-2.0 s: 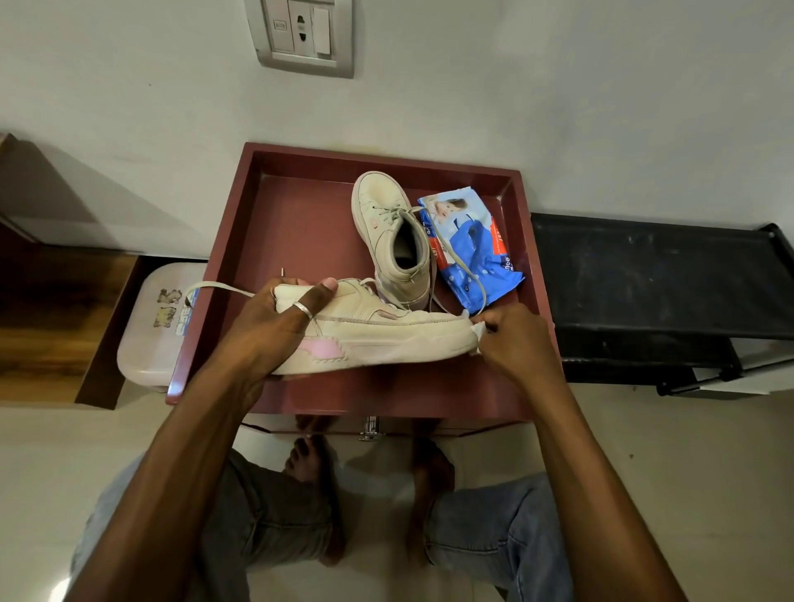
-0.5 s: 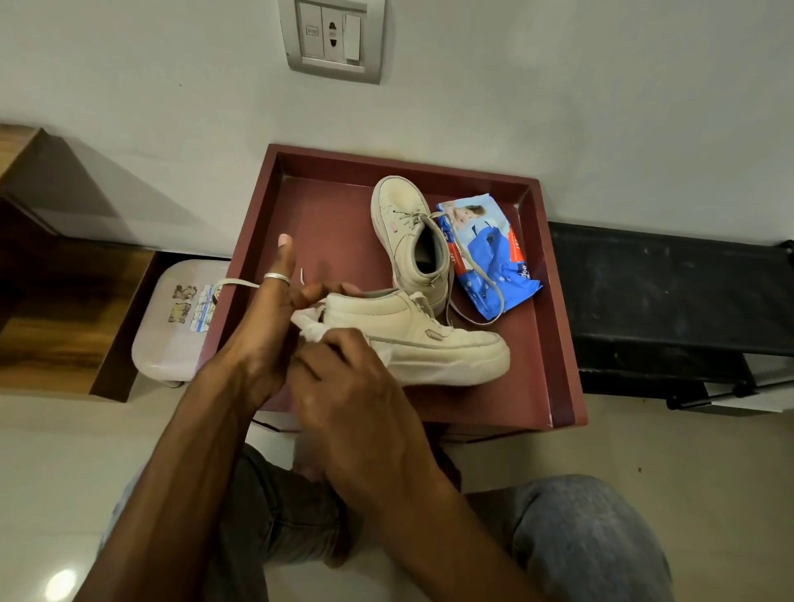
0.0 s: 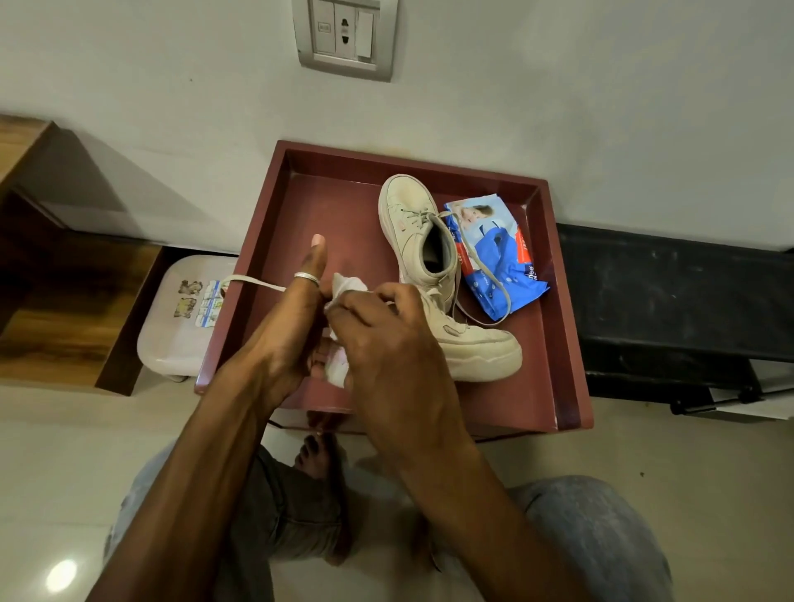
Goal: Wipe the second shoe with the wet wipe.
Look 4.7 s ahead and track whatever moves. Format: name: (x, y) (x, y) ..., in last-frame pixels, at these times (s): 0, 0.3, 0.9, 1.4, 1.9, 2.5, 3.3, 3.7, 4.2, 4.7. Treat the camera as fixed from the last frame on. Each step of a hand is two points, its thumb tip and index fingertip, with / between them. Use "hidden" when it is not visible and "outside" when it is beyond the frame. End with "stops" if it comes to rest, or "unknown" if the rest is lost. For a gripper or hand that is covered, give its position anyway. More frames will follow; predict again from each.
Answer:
cream sneaker with pink heel stripe: (434, 340) (432, 339) (414, 341) (403, 323) (398, 327) (385, 334) (355, 300) (356, 226) (460, 246) (484, 247)
white wet wipe: (344, 295) (336, 311) (322, 343) (361, 372) (404, 364) (478, 341) (512, 289) (390, 244) (457, 279) (509, 306)
left hand: (330, 240)/(379, 304) (338, 242)/(369, 295) (331, 239)/(377, 305) (327, 236)/(377, 293) (361, 252)/(377, 296) (361, 296)/(346, 295) (299, 265)/(293, 261) (300, 179)/(302, 185) unknown

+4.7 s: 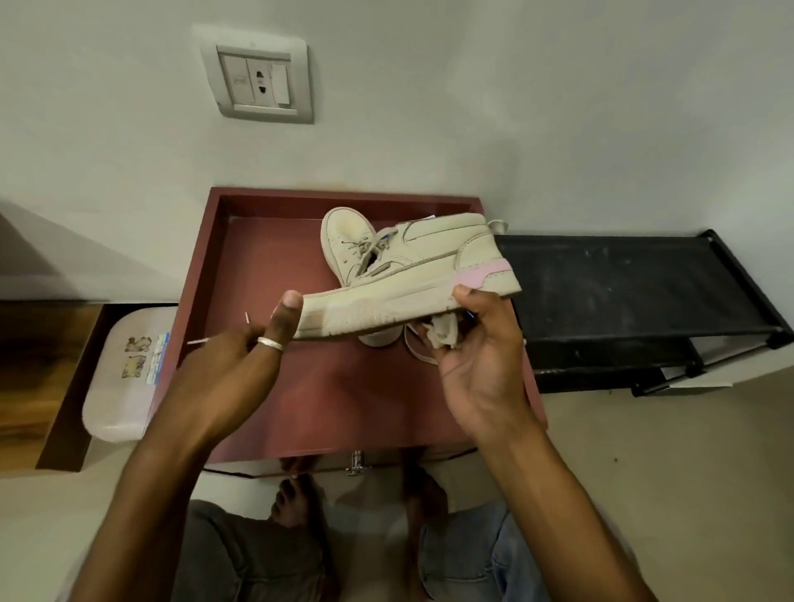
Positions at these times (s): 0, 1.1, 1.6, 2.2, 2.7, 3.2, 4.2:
cream sneaker with pink heel stripe: (409, 276) (367, 352) (364, 375) (397, 358) (408, 363) (389, 372) (383, 365)
white wet wipe: (443, 328) (449, 399) (313, 365) (292, 378) (317, 371) (289, 409) (297, 380)
left hand: (293, 290)/(295, 349) (313, 389)/(282, 345) (331, 441)/(296, 357) (317, 439)/(297, 345) (335, 444)/(312, 340) (321, 462)/(293, 350) (312, 442)/(292, 343)
right hand: (453, 294)/(444, 262) (477, 349)/(462, 373) (350, 369)/(326, 330) (302, 396)/(309, 387) (343, 362)/(328, 341) (324, 397)/(294, 377) (326, 367)/(304, 342)

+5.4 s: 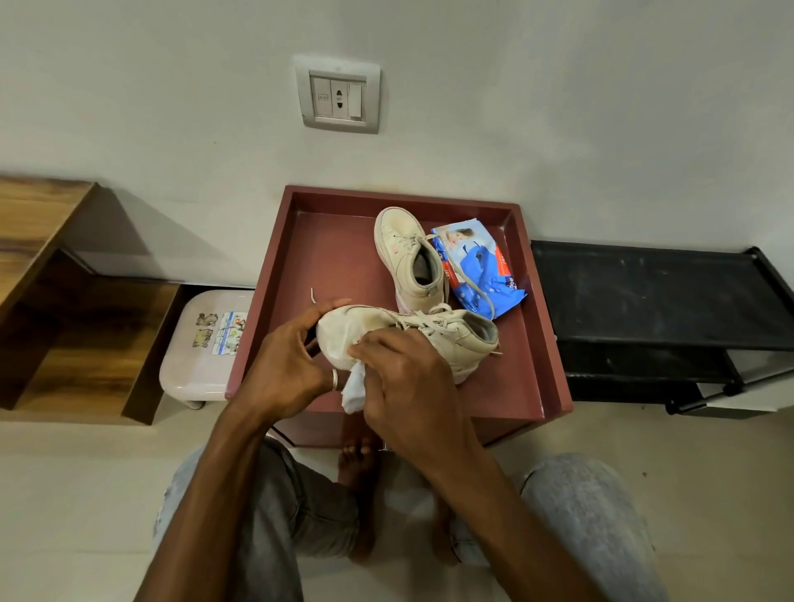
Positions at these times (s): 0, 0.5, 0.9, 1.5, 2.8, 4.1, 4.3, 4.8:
cream sneaker with pink heel stripe: (407, 335) (416, 336) (399, 334) (406, 337) (386, 355) (396, 344) stops
white wet wipe: (355, 382) (366, 316) (387, 380) (344, 341) (396, 336) (466, 334) (416, 331) (410, 332)
left hand: (345, 378)/(350, 304) (371, 392)/(358, 307) (364, 381)/(346, 305) (356, 381)/(344, 305) (364, 376)/(345, 313) (361, 365)/(344, 315) stops
right hand: (378, 363)/(359, 348) (387, 331)/(379, 307) (403, 364)/(387, 355) (365, 363)/(351, 352) (424, 348)/(406, 344) (472, 341)/(460, 327) (420, 340)/(416, 328) (415, 348)/(406, 337)

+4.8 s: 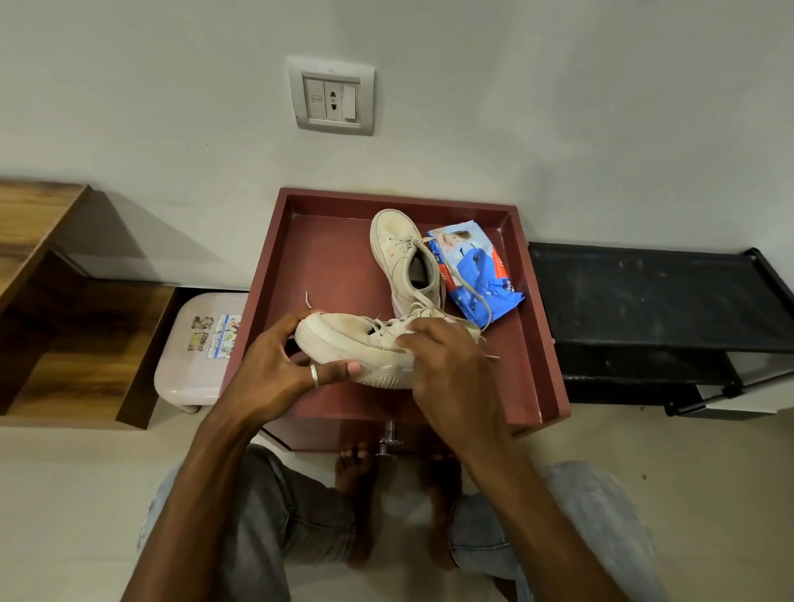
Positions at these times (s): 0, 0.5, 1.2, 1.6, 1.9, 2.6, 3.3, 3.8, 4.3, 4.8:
cream sneaker with pink heel stripe: (388, 348) (386, 348) (393, 347) (389, 346) (387, 343) (382, 345) (386, 348) (410, 355) (412, 356) (395, 340)
white wet wipe: (404, 338) (392, 339) (461, 337) (443, 335) (425, 327) (446, 330) (456, 334) (298, 335) (305, 328) (381, 354)
left hand: (355, 373)/(338, 320) (355, 373)/(338, 320) (352, 366)/(334, 317) (354, 367)/(337, 320) (352, 361)/(339, 326) (342, 361)/(333, 333) (342, 366)/(334, 332) (359, 364)/(363, 363) (345, 369)/(338, 361) (364, 384)/(343, 320)
right hand: (410, 354)/(401, 343) (412, 358)/(393, 347) (470, 341)/(460, 326) (456, 342)/(438, 328) (435, 335)/(423, 315) (457, 331)/(445, 315) (468, 345)/(459, 329) (309, 335)/(294, 312) (325, 325)/(318, 310) (391, 364)/(389, 343)

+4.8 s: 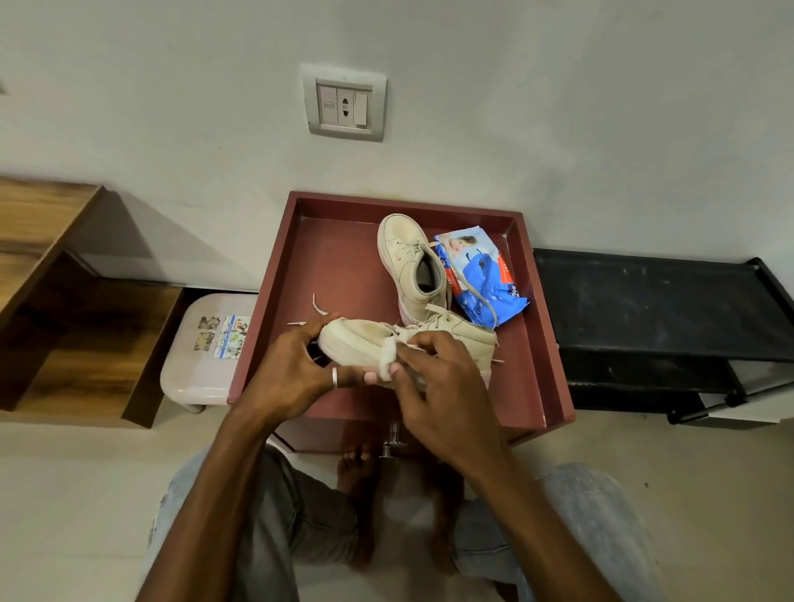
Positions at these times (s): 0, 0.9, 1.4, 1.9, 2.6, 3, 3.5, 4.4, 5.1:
cream sneaker with pink heel stripe: (403, 341) (404, 349) (406, 347) (405, 347) (404, 347) (404, 345) (405, 346) (438, 341) (423, 341)
white wet wipe: (390, 355) (455, 360) (459, 359) (449, 360) (468, 355) (468, 352) (469, 347) (345, 327) (321, 319)
left hand: (373, 384)/(352, 321) (376, 372)/(359, 325) (374, 372)/(359, 330) (370, 372)/(359, 335) (367, 370)/(359, 335) (370, 361)/(361, 333) (370, 366)/(365, 337) (369, 377)/(346, 308) (342, 341)/(345, 322)
right hand: (400, 364)/(398, 345) (467, 363)/(461, 357) (473, 365)/(465, 358) (462, 357)/(452, 343) (484, 351)/(477, 346) (482, 352)/(471, 346) (484, 347)/(479, 336) (364, 330)/(352, 321) (330, 332)/(326, 327)

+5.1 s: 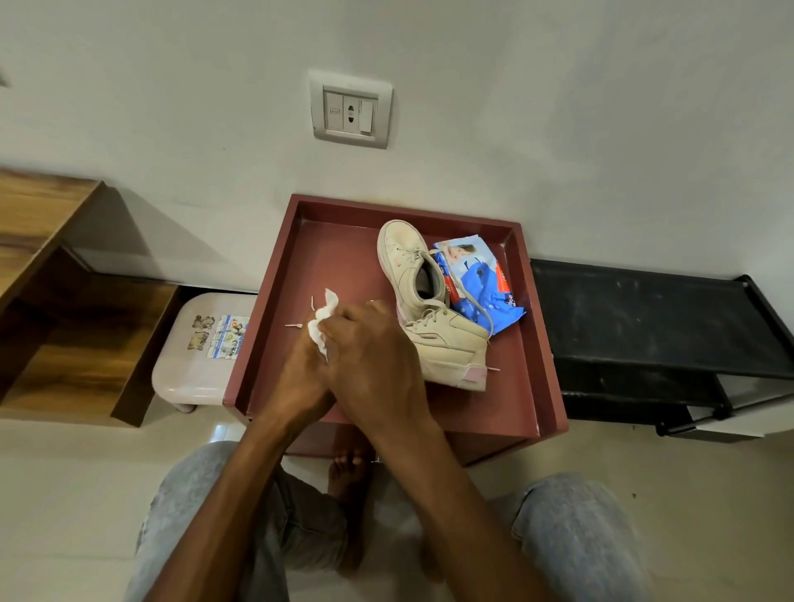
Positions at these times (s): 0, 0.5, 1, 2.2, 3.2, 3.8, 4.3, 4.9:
cream sneaker with pink heel stripe: (422, 348) (433, 328) (432, 332) (409, 349) (393, 341) (365, 296) (354, 302) (365, 306)
white wet wipe: (323, 323) (377, 336) (370, 349) (420, 379) (485, 367) (459, 350) (443, 346) (434, 337)
left hand: (342, 345)/(345, 327) (366, 364)/(359, 308) (350, 344)/(358, 319) (379, 341)/(350, 326) (346, 323)/(325, 323) (358, 293)/(370, 271) (340, 294)/(358, 282) (346, 294)/(363, 280)
right hand: (331, 336)/(326, 331) (401, 341)/(389, 322) (399, 360)/(385, 341) (439, 372)/(427, 368) (474, 355)/(483, 345) (445, 343)/(462, 319) (454, 348)/(455, 325) (426, 350)/(437, 322)

